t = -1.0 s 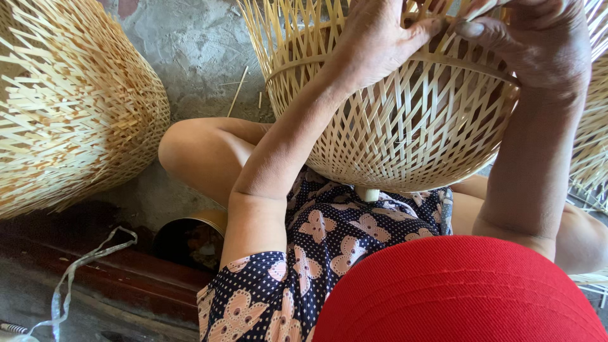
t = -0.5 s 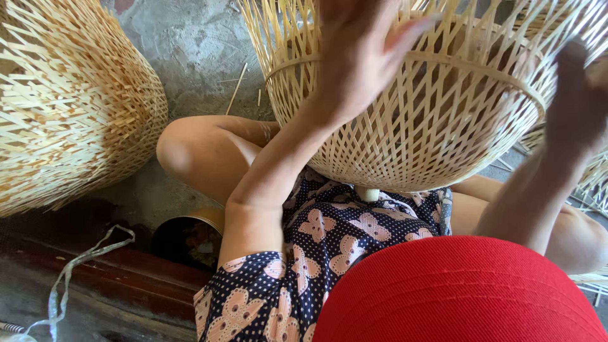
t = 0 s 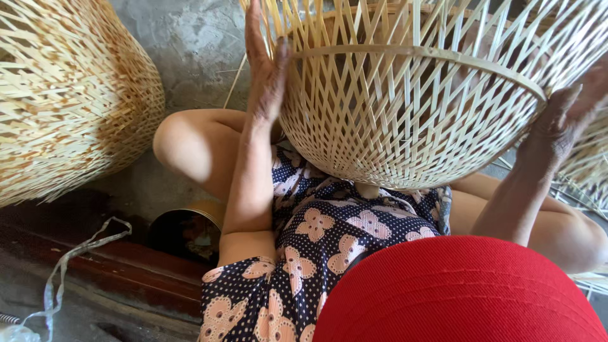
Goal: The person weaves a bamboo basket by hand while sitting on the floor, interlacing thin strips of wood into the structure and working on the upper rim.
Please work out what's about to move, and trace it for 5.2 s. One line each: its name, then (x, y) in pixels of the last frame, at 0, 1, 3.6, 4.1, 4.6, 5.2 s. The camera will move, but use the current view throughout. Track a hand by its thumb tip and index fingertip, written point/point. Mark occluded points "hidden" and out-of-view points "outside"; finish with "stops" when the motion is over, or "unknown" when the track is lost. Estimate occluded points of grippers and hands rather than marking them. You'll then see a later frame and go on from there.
open-weave bamboo basket with hoop: (409, 90) (406, 96) hidden hidden (401, 113) (428, 94)
left hand: (283, 46)/(251, 6) (268, 49)/(290, 47) unknown
right hand: (568, 98)/outside (564, 84)/(573, 56) unknown

